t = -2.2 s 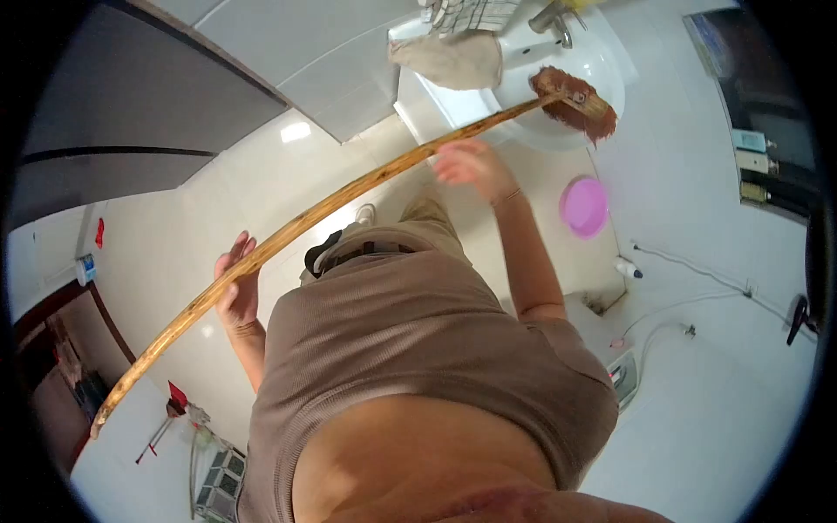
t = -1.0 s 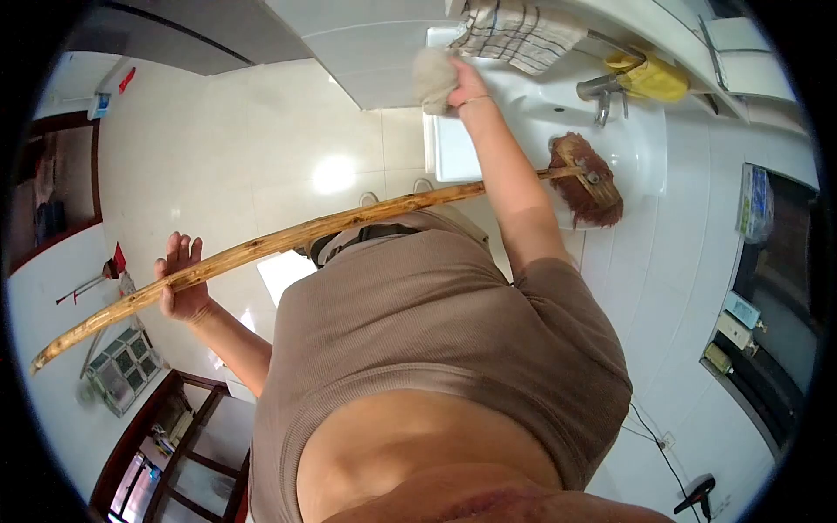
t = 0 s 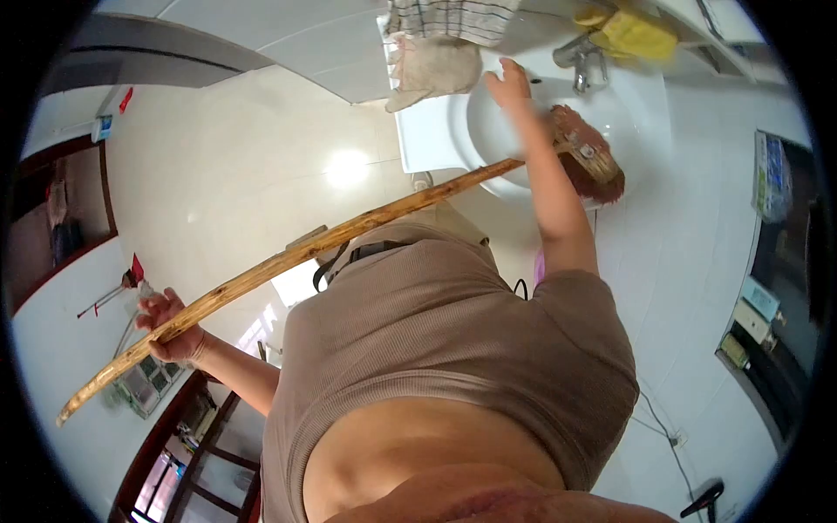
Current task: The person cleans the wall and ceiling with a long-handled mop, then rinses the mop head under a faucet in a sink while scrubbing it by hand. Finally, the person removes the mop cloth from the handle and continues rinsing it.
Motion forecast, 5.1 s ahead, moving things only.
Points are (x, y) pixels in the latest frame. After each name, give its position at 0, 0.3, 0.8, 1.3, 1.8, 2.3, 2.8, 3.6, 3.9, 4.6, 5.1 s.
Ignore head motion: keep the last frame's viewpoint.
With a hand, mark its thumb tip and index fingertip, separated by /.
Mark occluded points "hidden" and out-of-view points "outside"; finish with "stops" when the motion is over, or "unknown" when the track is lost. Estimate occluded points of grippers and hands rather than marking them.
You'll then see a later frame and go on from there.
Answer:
wooden-handled mop with reddish-brown head: (360, 225) (360, 237) (376, 310) (419, 287) (439, 289) (445, 311) (444, 309) (524, 360) (527, 358) (568, 362) (533, 352)
chrome faucet lever: (572, 52) (572, 52) (572, 52) (572, 52) (572, 52) (584, 52) (588, 62) (596, 79) stops
left hand: (150, 342)/(141, 325) (155, 366)/(154, 361) (207, 438)/(209, 435) (284, 450)/(296, 452) (353, 485)/(367, 484) outside outside outside outside outside outside
right hand: (490, 68)/(502, 57) (526, 159)/(516, 164) (515, 194)/(493, 197) (472, 243)/(468, 251) (524, 221)/(522, 230) (588, 66)/(575, 65) (603, 56)/(584, 60) (541, 192)/(539, 198) (543, 196)/(540, 204) (565, 188)/(564, 199) (548, 168)/(539, 183)

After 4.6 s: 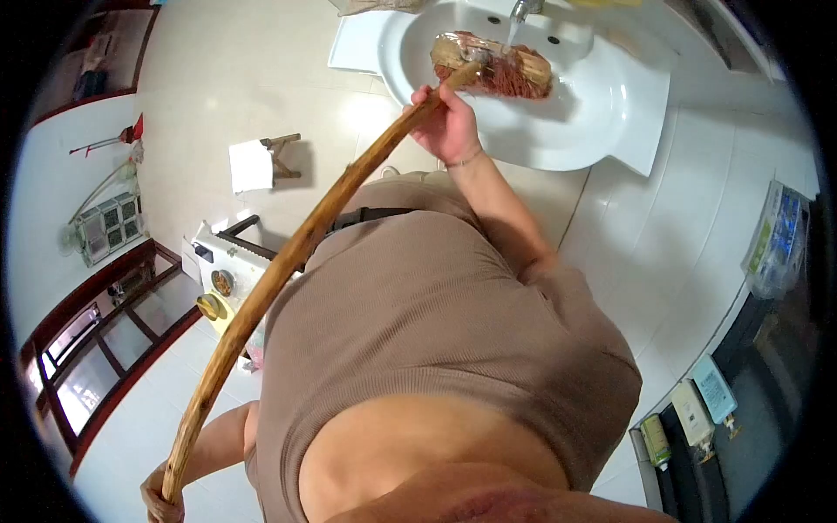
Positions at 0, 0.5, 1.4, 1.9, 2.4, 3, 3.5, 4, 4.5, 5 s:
wooden-handled mop with reddish-brown head: (311, 233) (288, 205) (277, 206) (277, 200) (276, 206) (273, 217) (276, 217) (270, 213) (273, 179) (292, 190)
left hand: (174, 517)/(163, 511) (140, 479)/(138, 475) (130, 470)/(129, 466) (126, 464)/(127, 460) (129, 458)/(130, 455) (135, 457)/(135, 454) (133, 444)/(133, 442) (140, 423)/(140, 421) (129, 383)/(127, 379) (129, 372)/(131, 369)
right hand: (441, 83)/(430, 88) (440, 70)/(421, 79) (498, 70)/(494, 68) (492, 75)/(486, 70) (483, 64)/(489, 64) (497, 86)/(499, 91) (458, 38)/(456, 35) (472, 20)/(477, 22) (527, 40)/(517, 38) (523, 33)/(528, 28)

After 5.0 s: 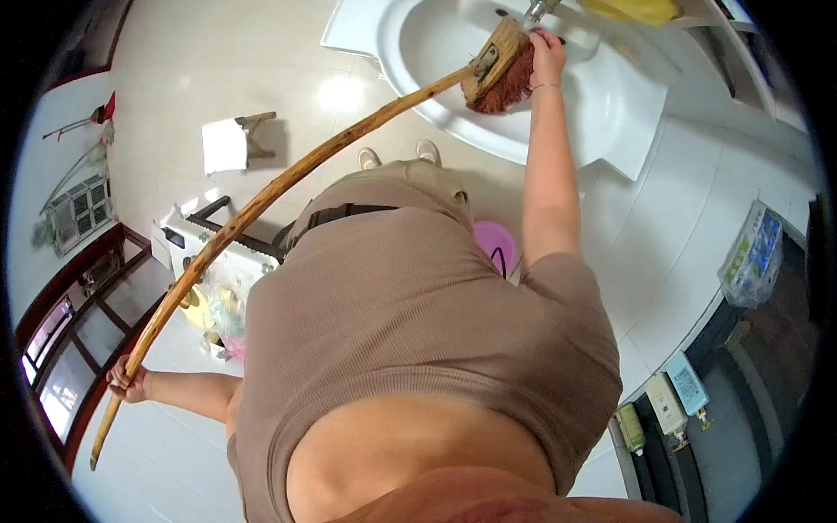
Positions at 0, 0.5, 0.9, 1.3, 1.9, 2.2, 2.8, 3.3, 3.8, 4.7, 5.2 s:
wooden-handled mop with reddish-brown head: (284, 182) (284, 171) (293, 172) (302, 161) (308, 165) (313, 161) (302, 167) (304, 163) (299, 167) (302, 154) (299, 142)
left hand: (110, 380)/(111, 377) (119, 377)/(121, 375) (120, 377)/(119, 369) (132, 343)/(138, 341) (135, 349)/(143, 350) (144, 352)/(152, 356) (128, 363)/(136, 365) (126, 354)/(136, 359) (137, 355)/(147, 363) (120, 363)/(130, 361) (155, 251)/(167, 251)
right hand: (532, 29)/(536, 25) (522, 26)/(522, 26) (538, 21)/(522, 19) (522, 12)/(514, 13) (522, 19)/(509, 26) (535, 18)/(515, 14) (525, 22)/(508, 24) (510, 38)/(499, 43) (493, 42)/(491, 48) (501, 56)/(498, 54) (528, 60)/(509, 62)

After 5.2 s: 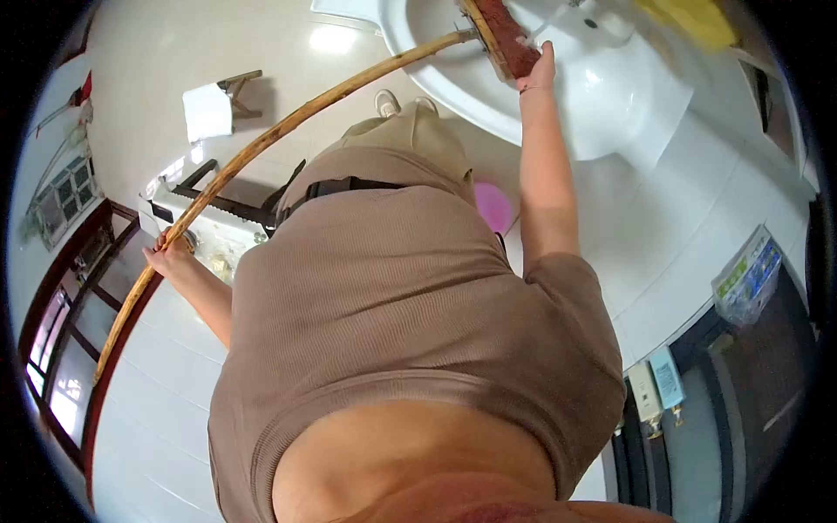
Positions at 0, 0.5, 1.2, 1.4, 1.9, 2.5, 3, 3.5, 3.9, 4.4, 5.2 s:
wooden-handled mop with reddish-brown head: (285, 127) (292, 114) (289, 132) (292, 135) (299, 136) (312, 150) (314, 161) (312, 162) (311, 153) (277, 141) (278, 155)
left hand: (143, 248)/(155, 248) (133, 240)/(145, 240) (137, 260)/(152, 264) (137, 265)/(152, 269) (138, 279)/(155, 279) (168, 297)/(185, 294) (180, 302)/(196, 298) (178, 298)/(193, 294) (167, 301)/(182, 294) (127, 299)/(131, 288) (124, 300)/(133, 289)
right hand: (548, 37)/(524, 36) (522, 29)/(505, 33) (490, 19)/(490, 29) (492, 21)/(491, 25) (501, 6)/(500, 14) outside outside (528, 2)/(502, 1) (515, 19)/(496, 18) outside/(476, 4) (487, 22)/(484, 34)

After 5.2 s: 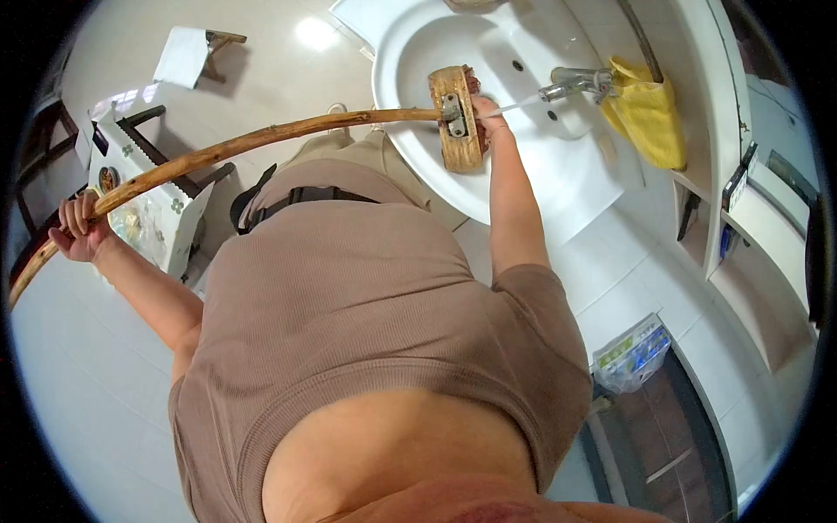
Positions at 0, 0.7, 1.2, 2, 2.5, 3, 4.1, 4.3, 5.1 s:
wooden-handled mop with reddish-brown head: (249, 141) (258, 141) (269, 147) (263, 144) (252, 142) (258, 132) (243, 140) (241, 144) (256, 141)
left hand: (54, 233)/(64, 224) (48, 263)/(58, 267) (39, 272)/(46, 267) (33, 261)/(39, 254) (38, 236)/(44, 243) (43, 340)/(46, 319) (36, 301)/(41, 276) (33, 295)/(38, 273) (36, 309)/(43, 292)
right hand: (472, 88)/(463, 96) (537, 83)/(511, 66) (532, 98)/(517, 92) (486, 92)/(479, 99) (505, 89)/(499, 89) (547, 91)/(524, 72) (511, 99)/(491, 98) (472, 95)/(462, 107) (502, 73)/(486, 66)

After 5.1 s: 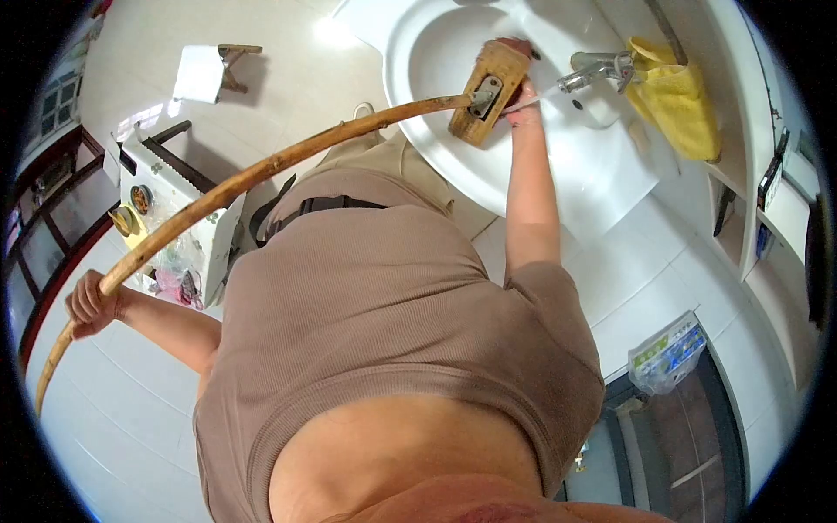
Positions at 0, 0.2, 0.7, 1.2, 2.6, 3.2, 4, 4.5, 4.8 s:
wooden-handled mop with reddish-brown head: (265, 169) (272, 163) (275, 164) (268, 160) (262, 175) (277, 157) (265, 134) (265, 142) (267, 134)
left hand: (76, 334)/(81, 318) (83, 339)/(85, 321) (64, 293)/(75, 291) (49, 348)/(50, 334) (49, 323)/(57, 318) (60, 311)/(70, 309) (49, 276)/(55, 275) (73, 236)/(83, 243) (64, 235)/(74, 240)
right hand: (519, 64)/(502, 57) (546, 56)/(523, 42) (565, 75)/(544, 67) (542, 93)/(528, 89) (474, 57)/(475, 65) (562, 82)/(545, 79) (541, 84)/(515, 85) (491, 72)/(472, 87) (494, 70)/(485, 80)

